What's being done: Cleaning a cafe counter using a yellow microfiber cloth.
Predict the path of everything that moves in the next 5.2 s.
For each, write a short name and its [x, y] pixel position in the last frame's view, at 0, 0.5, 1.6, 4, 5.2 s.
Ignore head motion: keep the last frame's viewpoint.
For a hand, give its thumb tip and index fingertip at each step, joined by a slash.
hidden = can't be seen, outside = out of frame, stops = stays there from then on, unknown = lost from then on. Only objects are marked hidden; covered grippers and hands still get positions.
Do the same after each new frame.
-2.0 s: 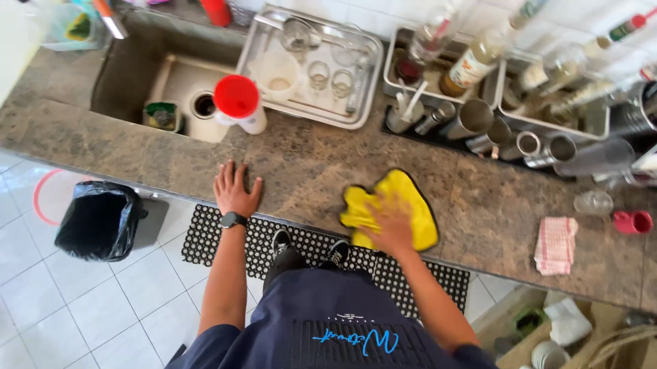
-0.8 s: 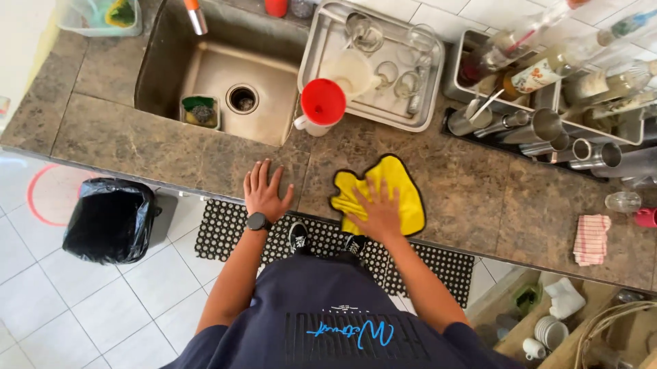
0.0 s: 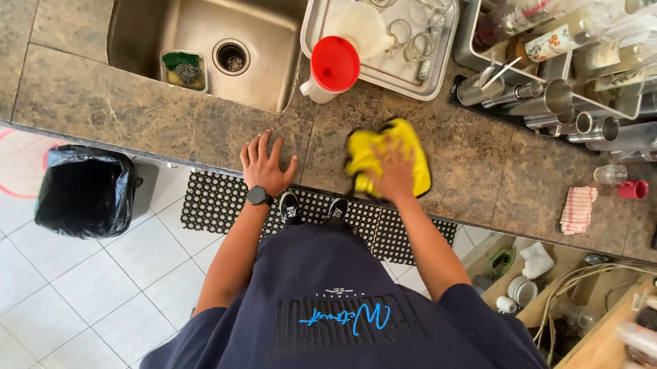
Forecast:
yellow microfiber cloth: [388, 159] [373, 169] [334, 155] [335, 104] [393, 154]
white jug with red funnel: [332, 69] [332, 69] [332, 69] [222, 139] [304, 76]
left hand: [294, 154]/[282, 138] [297, 155]/[285, 140] [302, 160]/[289, 138] [227, 169]/[213, 151] [300, 88]/[291, 82]
right hand: [363, 169]/[371, 143] [349, 187]/[361, 169] [296, 181]/[295, 150] [291, 107]/[296, 84] [363, 147]/[379, 126]

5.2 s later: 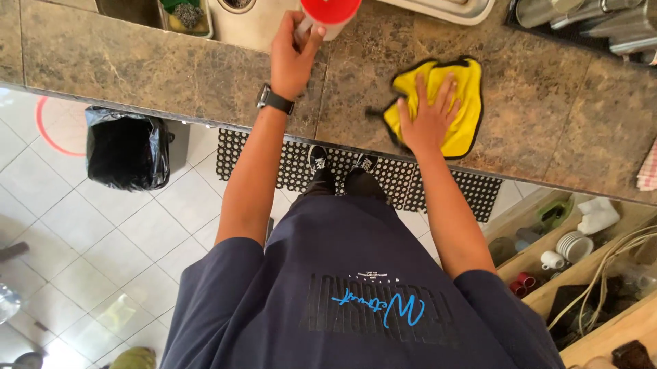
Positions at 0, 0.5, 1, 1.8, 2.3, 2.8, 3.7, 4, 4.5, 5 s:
yellow microfiber cloth: [433, 108] [423, 122] [414, 103] [453, 88] [455, 71] [468, 128] [500, 86] [496, 127] [523, 123] [494, 124]
white jug with red funnel: [326, 12] outside stops
left hand: [322, 29]/[311, 21] [300, 107]/[281, 91] [305, 111]/[288, 95] [314, 111]/[295, 92] [318, 108]/[300, 93] [332, 102]/[314, 81] [330, 97]/[316, 75] [331, 97]/[316, 75] [335, 95]/[319, 74] [339, 98]/[322, 74]
right hand: [397, 100]/[417, 73] [386, 132]/[404, 95] [369, 123]/[394, 84] [406, 121]/[422, 74] [419, 85]/[433, 47] [442, 157]/[443, 126] [458, 97]/[479, 67] [464, 141]/[476, 110] [487, 131]/[508, 105] [456, 129]/[477, 103]

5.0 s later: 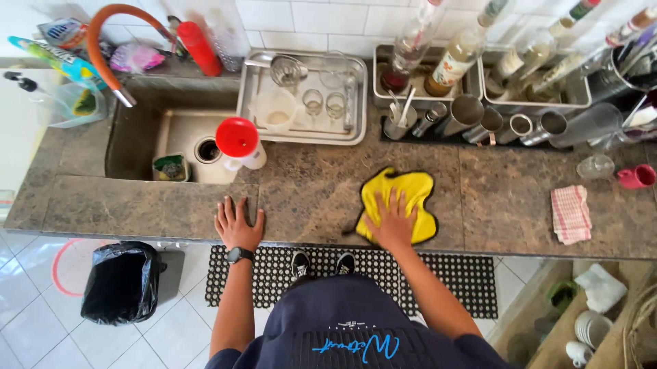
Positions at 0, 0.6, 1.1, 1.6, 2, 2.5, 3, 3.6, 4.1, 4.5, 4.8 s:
yellow microfiber cloth: [397, 207] [379, 186] [384, 195] [371, 195] [361, 205] [343, 190] [358, 187] [346, 188] [375, 178] [364, 218] [334, 186]
right hand: [367, 218]/[379, 194] [346, 191]/[359, 170] [353, 195]/[368, 177] [342, 209]/[356, 179] [338, 224]/[341, 199] [318, 209]/[321, 187] [327, 202]/[342, 182] [326, 207]/[325, 184] [347, 187]/[356, 165] [348, 241]/[343, 221] [322, 206]/[321, 186]

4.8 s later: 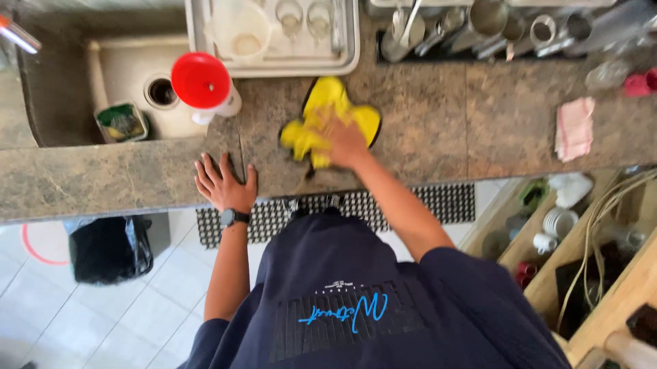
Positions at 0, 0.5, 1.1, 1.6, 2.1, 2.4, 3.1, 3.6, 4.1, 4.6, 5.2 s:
yellow microfiber cloth: [328, 124] [368, 118] [449, 117] [328, 140] [397, 123] [380, 145] [374, 135] [383, 110] [455, 112] [352, 150] [317, 158]
right hand: [316, 149]/[313, 125] [334, 129]/[350, 112] [419, 109]/[444, 95] [323, 160]/[324, 141] [367, 131]/[384, 118] [370, 161]/[377, 140] [357, 155]/[365, 135] [366, 132]/[369, 112] [418, 105]/[442, 92] [344, 166]/[344, 144] [312, 186]/[298, 164]

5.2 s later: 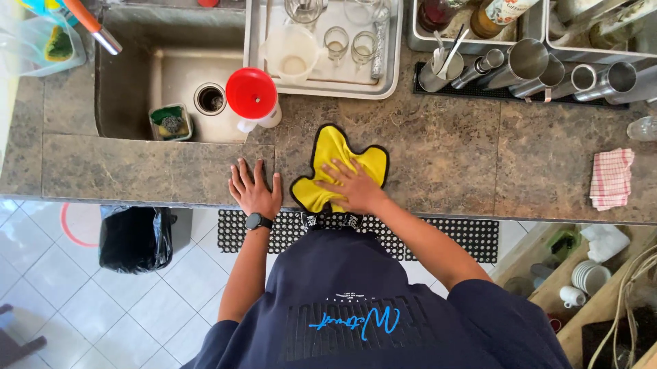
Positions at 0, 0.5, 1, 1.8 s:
yellow microfiber cloth: [339, 172] [356, 148] [367, 138] [323, 165]
right hand: [331, 198]/[320, 176] [341, 173]/[346, 154] [334, 149]/[345, 133] [318, 180]/[314, 165]

